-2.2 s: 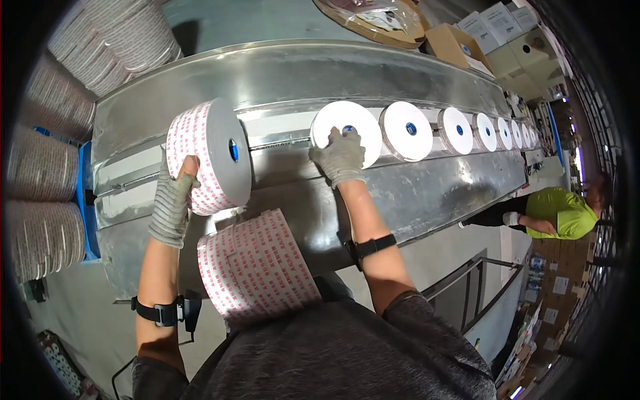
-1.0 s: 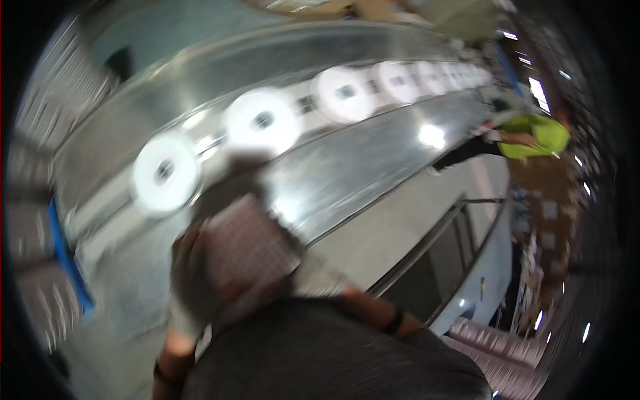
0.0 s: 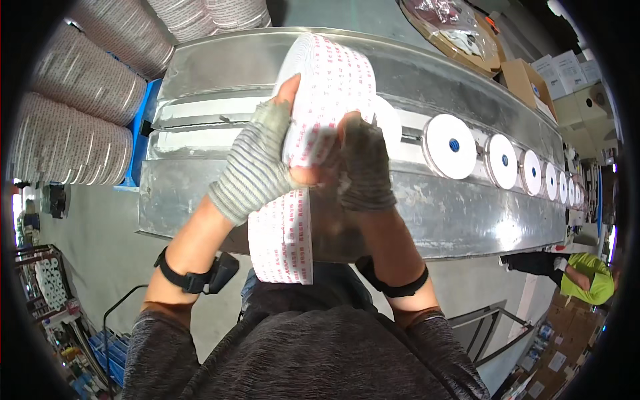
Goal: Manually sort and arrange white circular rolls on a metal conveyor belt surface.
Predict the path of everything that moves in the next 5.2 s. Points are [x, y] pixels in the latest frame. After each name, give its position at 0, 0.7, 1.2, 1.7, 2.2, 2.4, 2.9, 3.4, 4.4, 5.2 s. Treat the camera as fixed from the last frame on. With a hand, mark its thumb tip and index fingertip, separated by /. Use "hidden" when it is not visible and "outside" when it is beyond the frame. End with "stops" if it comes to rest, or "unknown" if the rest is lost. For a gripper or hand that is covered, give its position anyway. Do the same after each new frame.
white tape roll with red print: [350, 100] [510, 181] stops
white tape roll with red print: [308, 100] [479, 159] stops
white tape roll with red print: hidden [314, 236] [231, 198] [191, 121] [418, 142] stops
white tape roll with red print: hidden [293, 231] [215, 194] [151, 193] [187, 169] [181, 122] [416, 152] stops
short stack of printed tape rolls: [280, 238] [280, 238] [210, 194] [149, 199] [138, 199] [141, 205] [140, 189] hidden hidden hidden
long stack of printed tape rolls: [72, 145] [72, 145] [72, 145] [72, 145] [72, 145] [72, 145] [72, 145] hidden hidden [229, 67]
left hand: [327, 184]/[301, 88] [226, 187]/[226, 156] [203, 214]/[202, 168] [137, 199]/[133, 187] [117, 199]/[126, 189] [118, 210]/[123, 198] [108, 207]/[125, 182] [80, 193]/[83, 185] [108, 150]/[117, 142] [101, 166]/[118, 156]
right hand: [353, 125]/[354, 124] [325, 208]/[328, 179] [210, 227]/[227, 185] [180, 155]/[184, 128] [136, 185]/[142, 144] [143, 157]/[152, 125] [153, 219]/[138, 189] unknown

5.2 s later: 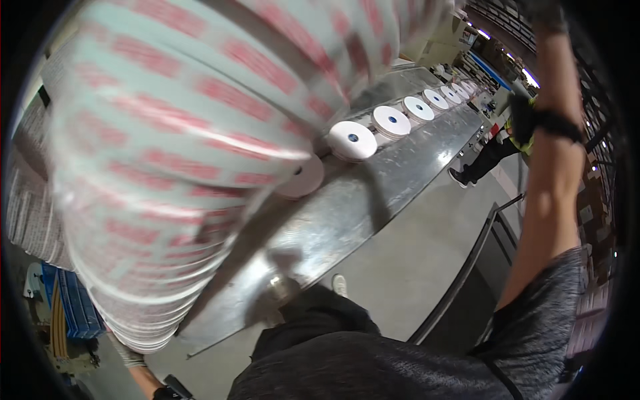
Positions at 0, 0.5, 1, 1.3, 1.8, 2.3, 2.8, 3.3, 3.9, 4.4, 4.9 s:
long stack of printed tape rolls: [200, 150] [319, 237] [343, 238] [323, 226] [328, 224] [336, 217] [324, 226] [288, 253] [279, 249] stops
white tape roll with red print: hidden hidden [424, 161] [411, 151] [408, 148] [337, 121] [346, 126] stops
white tape roll with red print: hidden hidden hidden hidden hidden hidden hidden [374, 177] [305, 149] [302, 166] [368, 120]
white tape roll with red print: hidden hidden hidden hidden hidden hidden hidden [362, 183] [289, 152] [253, 177] [266, 183]
white tape roll with red print: hidden hidden hidden hidden hidden hidden hidden [340, 214] [256, 173] [221, 198] [216, 219]
left hand: [105, 324]/[118, 309] [120, 319]/[129, 321] [409, 164]/[395, 137] [406, 177]/[387, 144] [407, 172]/[383, 145] [416, 172]/[387, 154] [381, 201]/[341, 168] [366, 222]/[330, 193] [308, 170]/[274, 133] [245, 175]/[230, 176] [214, 191]/[215, 200]

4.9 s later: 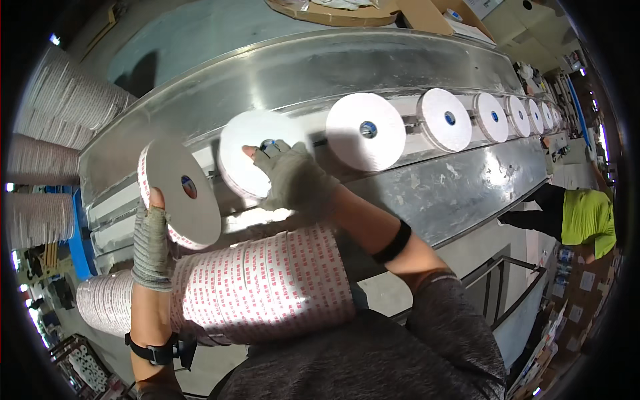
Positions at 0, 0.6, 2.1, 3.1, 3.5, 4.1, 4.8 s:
long stack of printed tape rolls: [230, 288] [225, 289] [188, 292] [188, 292] [188, 282] [256, 265] [317, 262]
white tape roll with red print: [262, 152] [467, 108] stops
white tape roll with red print: [180, 192] [386, 204] [311, 130] [555, 123] stops
white tape roll with red print: hidden hidden [206, 157] [286, 150] [547, 127] stops
white tape roll with red print: hidden hidden [171, 157] [179, 182] [543, 134] stops
white tape roll with red print: hidden hidden hidden hidden hidden [319, 243] [398, 225]
left hand: [149, 186]/[171, 176] [291, 330]/[271, 232] [189, 174]/[167, 134] [194, 218]/[193, 173] [191, 317]/[192, 263] [249, 281]/[244, 235] [321, 271]/[315, 203]
right hand: [262, 202]/[250, 143] [364, 263]/[385, 213] [287, 175]/[298, 130] [267, 190]/[268, 153] [285, 272]/[292, 268] [327, 278]/[341, 248] [379, 270]/[408, 224]

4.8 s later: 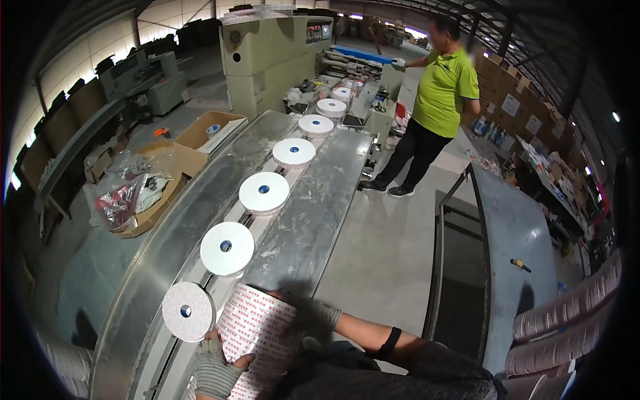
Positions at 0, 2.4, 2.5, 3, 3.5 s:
long stack of printed tape rolls: [245, 360] hidden hidden [198, 358] [198, 358]
white tape roll with red print: [264, 302] [215, 246] [212, 243] [206, 205] [206, 205]
white tape roll with red print: [257, 320] [178, 303] [177, 298] [176, 303] [251, 178]
white tape roll with red print: [250, 342] [164, 326] [162, 322] [160, 325] [164, 327]
left hand: [249, 362]/[210, 330] [164, 324]/[162, 320] [163, 321]/[161, 318] [170, 329]/[170, 323] [143, 331]/[157, 328]
right hand: [283, 334]/[268, 296] [209, 291]/[210, 267] [197, 298]/[200, 276] [195, 338]/[177, 289] [194, 301]/[192, 274]

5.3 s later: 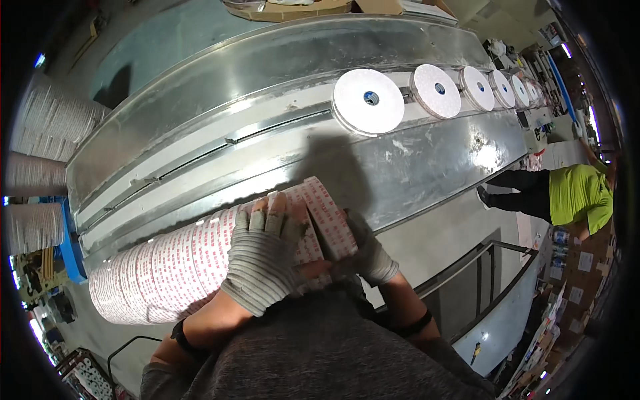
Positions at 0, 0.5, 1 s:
long stack of printed tape rolls: [200, 265] [218, 255] [187, 257]
white tape roll with red print: [330, 217] [329, 110] [338, 103]
white tape roll with red print: hidden [314, 231] [332, 182]
left hand: [323, 264]/[294, 200] [301, 282]/[277, 211] [294, 259]/[272, 193]
right hand: [336, 268]/[338, 209] [303, 154]/[318, 115] [363, 206]/[351, 169]

